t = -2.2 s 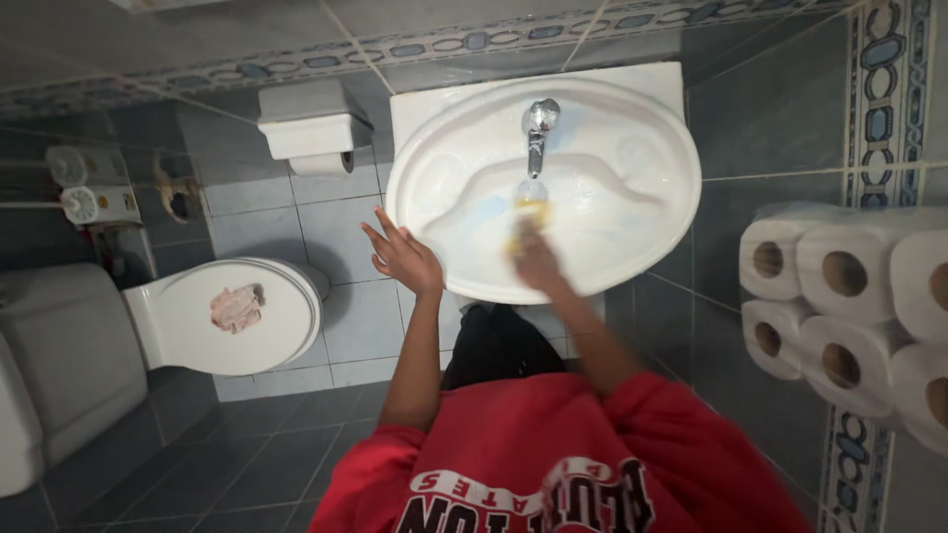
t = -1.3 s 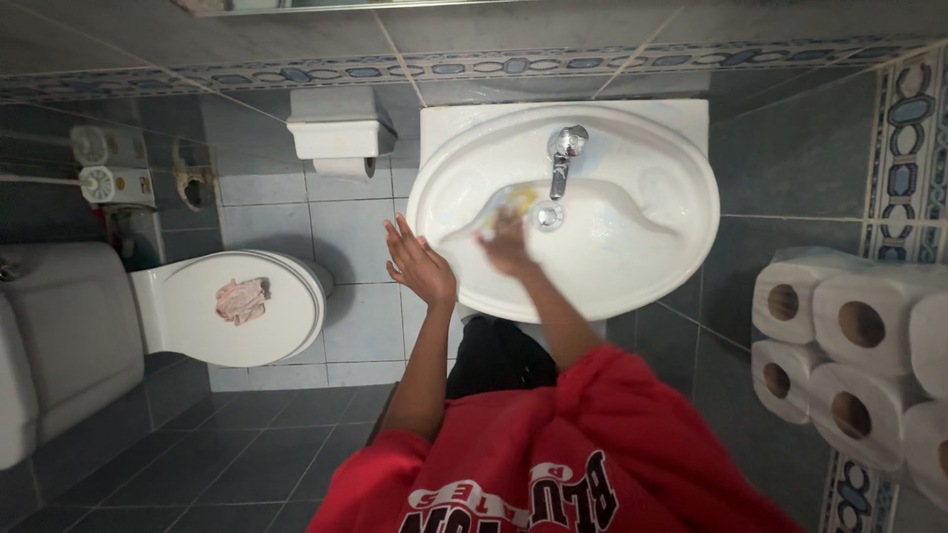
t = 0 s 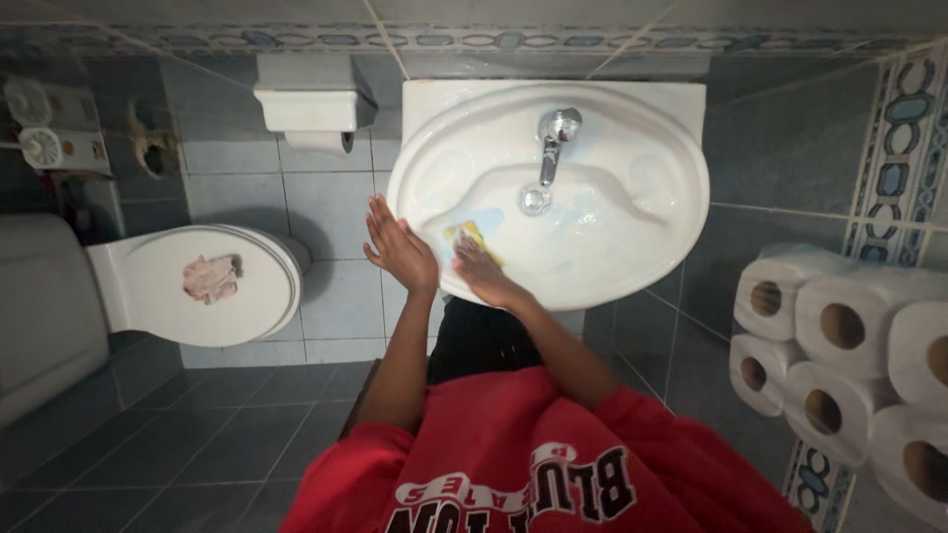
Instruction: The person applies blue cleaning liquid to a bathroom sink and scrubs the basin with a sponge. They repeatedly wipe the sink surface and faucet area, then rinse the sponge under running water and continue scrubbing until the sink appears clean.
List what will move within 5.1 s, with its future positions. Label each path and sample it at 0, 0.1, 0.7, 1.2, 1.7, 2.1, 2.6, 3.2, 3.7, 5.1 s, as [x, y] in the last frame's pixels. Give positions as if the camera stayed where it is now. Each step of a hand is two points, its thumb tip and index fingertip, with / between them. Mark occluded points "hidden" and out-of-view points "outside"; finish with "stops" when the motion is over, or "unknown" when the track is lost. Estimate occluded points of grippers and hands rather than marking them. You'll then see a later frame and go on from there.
yellow sponge: [470, 241] [485, 247] [539, 207] [487, 205] [463, 169] [449, 171] [513, 120] [588, 136] [657, 179] [596, 161]
right hand: [468, 272]/[477, 249] [475, 262]/[488, 238] [502, 219]/[523, 191] [471, 221]/[486, 198] [446, 190]/[453, 172] [434, 198]/[444, 171] [450, 151]/[498, 135] [570, 170]/[578, 143] [618, 195]/[641, 170] [598, 158]/[609, 130]

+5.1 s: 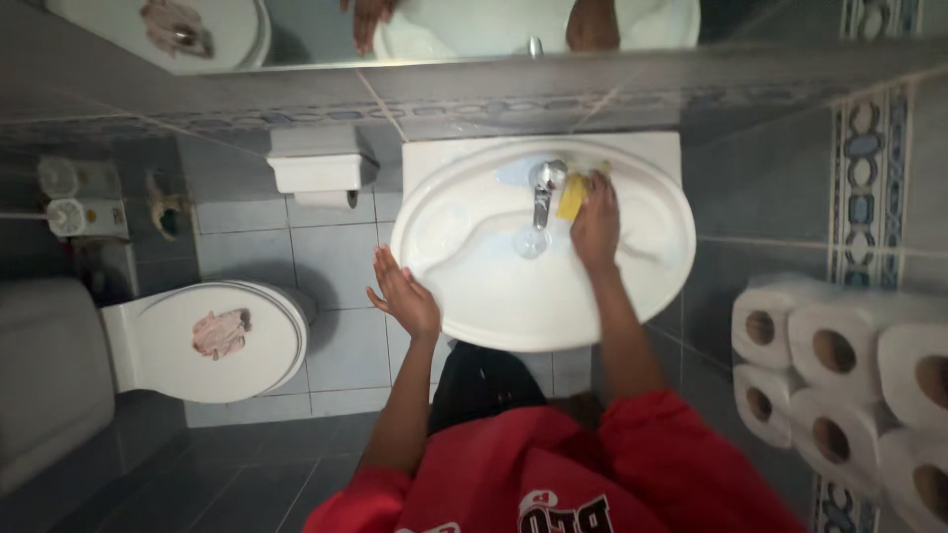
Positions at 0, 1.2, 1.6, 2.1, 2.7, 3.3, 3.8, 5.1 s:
yellow sponge: [579, 192] [474, 191] [473, 198] [514, 171] [496, 167] [513, 178] [522, 203] [642, 172]
right hand: [580, 189]/[589, 163] [454, 210]/[481, 185] [466, 204]/[486, 177] [465, 152]/[515, 154] [468, 162]/[505, 158] [481, 198]/[508, 163] [528, 232]/[528, 207] [636, 168]/[644, 141]

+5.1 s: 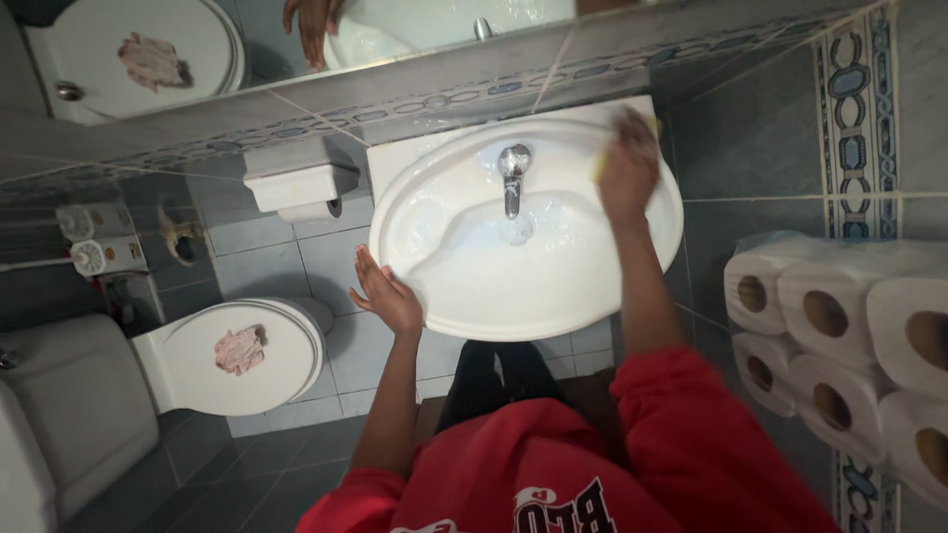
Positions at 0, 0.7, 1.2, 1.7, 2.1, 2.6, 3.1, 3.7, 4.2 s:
yellow sponge: [619, 152] [571, 146] [482, 147] [397, 189] [474, 174] [474, 250] [526, 213] [501, 249] [506, 257]
right hand: [613, 148]/[618, 120] [579, 138]/[580, 119] [471, 176]/[455, 150] [394, 227]/[376, 208] [440, 219]/[446, 181] [461, 274]/[458, 272] [532, 226]/[529, 214] [517, 239]/[503, 242] [516, 234]/[502, 238]

